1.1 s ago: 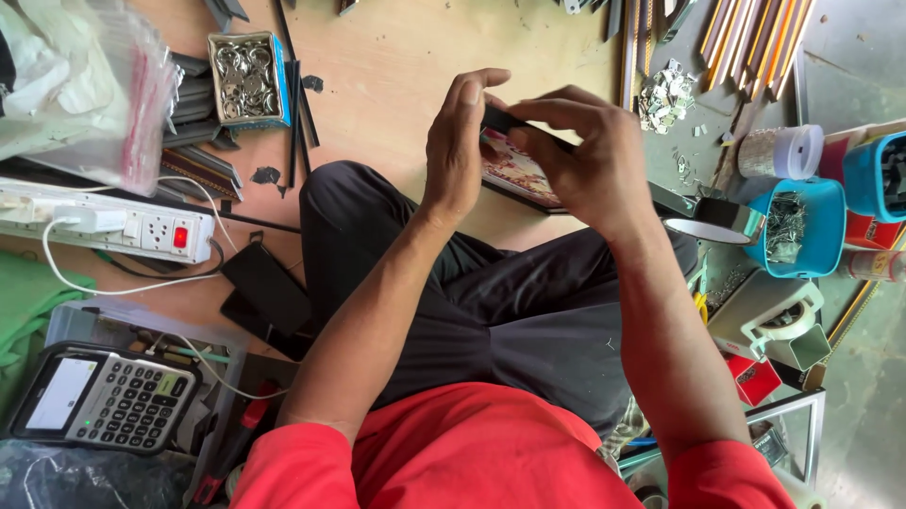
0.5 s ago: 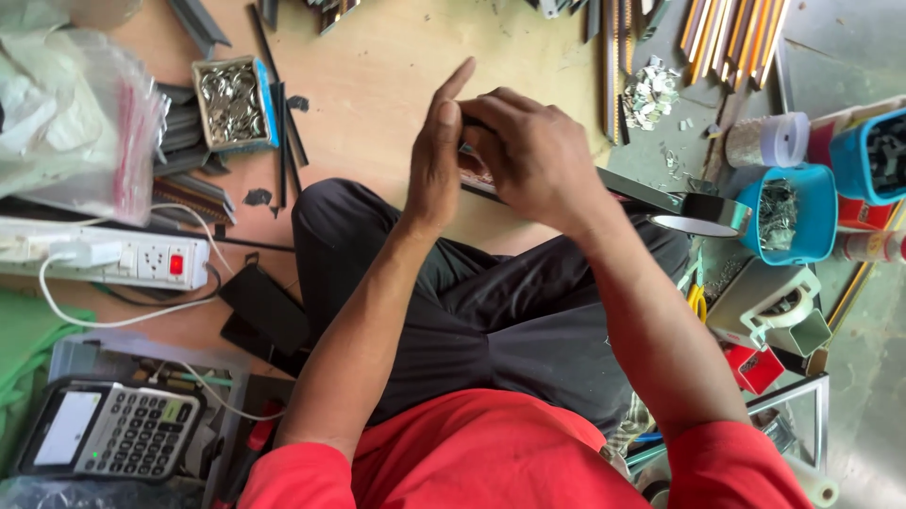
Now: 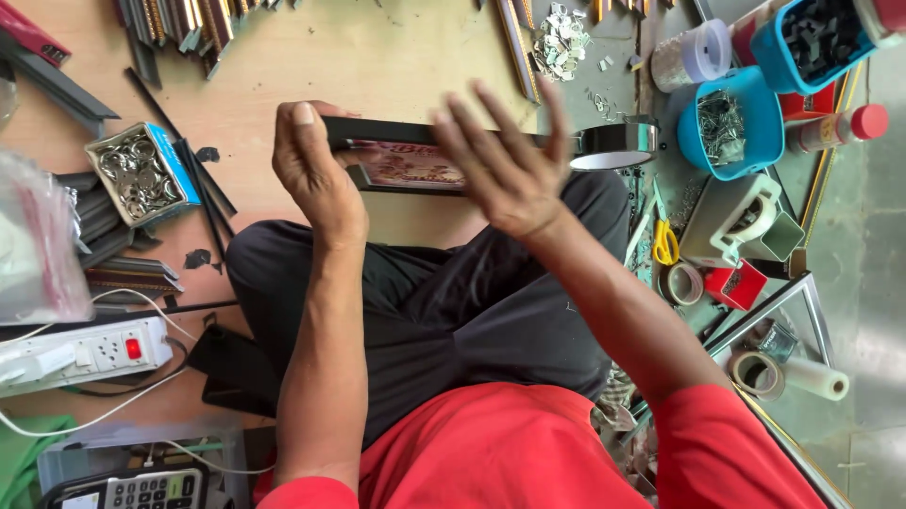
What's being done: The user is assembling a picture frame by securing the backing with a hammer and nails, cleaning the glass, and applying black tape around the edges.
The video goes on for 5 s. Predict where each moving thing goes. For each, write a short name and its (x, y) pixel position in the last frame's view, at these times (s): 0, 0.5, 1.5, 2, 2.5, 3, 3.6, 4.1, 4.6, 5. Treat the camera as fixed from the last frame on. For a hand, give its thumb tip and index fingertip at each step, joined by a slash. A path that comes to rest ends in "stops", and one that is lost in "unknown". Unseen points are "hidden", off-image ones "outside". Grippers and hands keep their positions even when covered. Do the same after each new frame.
black picture frame with birthday print: (418, 156) (461, 168) (500, 194) (466, 207) (455, 197) (455, 200) (471, 210) (494, 189) (460, 202) (449, 171)
roll of black tape: (613, 147) (661, 151) (667, 152) (617, 174) (625, 149) (622, 155) (634, 168) (653, 242) stops
white utility knife: (640, 230) (640, 230) (655, 219) (675, 221) (559, 200) (554, 198) (663, 151) (675, 243) hidden hidden
checkered cloth rag: (616, 393) (616, 393) (616, 393) (616, 393) (616, 393) (616, 393) (616, 393) (616, 393) (616, 393) (704, 369)
left hand: (297, 109)/(337, 115) (308, 126)/(346, 130) (512, 189)/(523, 156) (605, 175)/(603, 155) (600, 162)/(599, 141) (602, 171)/(599, 151) (618, 187)/(619, 168) (568, 189)/(561, 160) (581, 206)/(594, 175) (459, 124)/(505, 99)
right hand: (440, 136)/(434, 112) (566, 158)/(579, 127) (644, 240)/(669, 232) (678, 244)/(681, 227) (573, 211)/(569, 197) (556, 207)/(563, 195) (645, 161)/(657, 143) (667, 246)/(694, 235) (604, 421)/(605, 377) (711, 353)/(673, 334)

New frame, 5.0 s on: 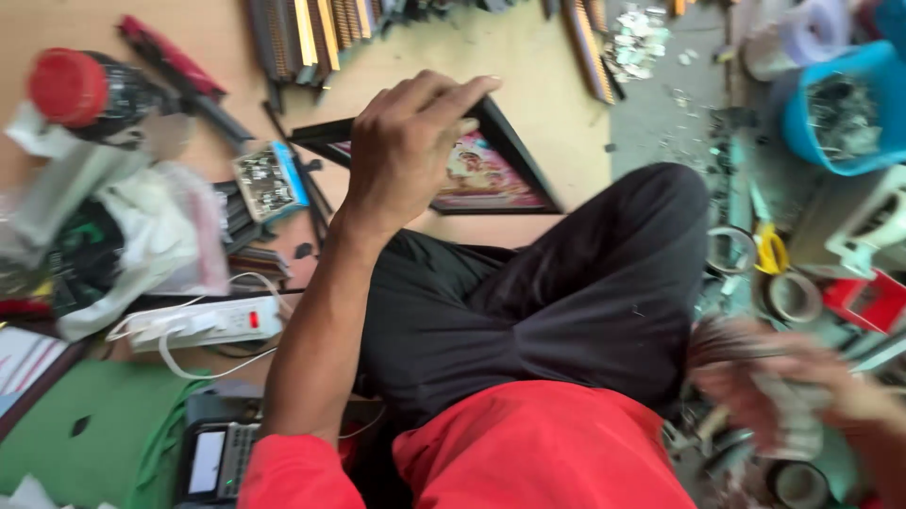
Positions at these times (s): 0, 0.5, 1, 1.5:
black picture frame with birthday print: (446, 158) (372, 119) (359, 141) (371, 160)
checkered cloth rag: (764, 385) (402, 73) (448, 148) (508, 190)
left hand: (456, 118)/(491, 91) (373, 77)/(367, 19) (296, 84)/(303, 101) (259, 75)/(247, 70)
right hand: (771, 367)/(728, 345) (399, 119)/(408, 68) (436, 175)/(460, 160) (488, 221)/(507, 216)

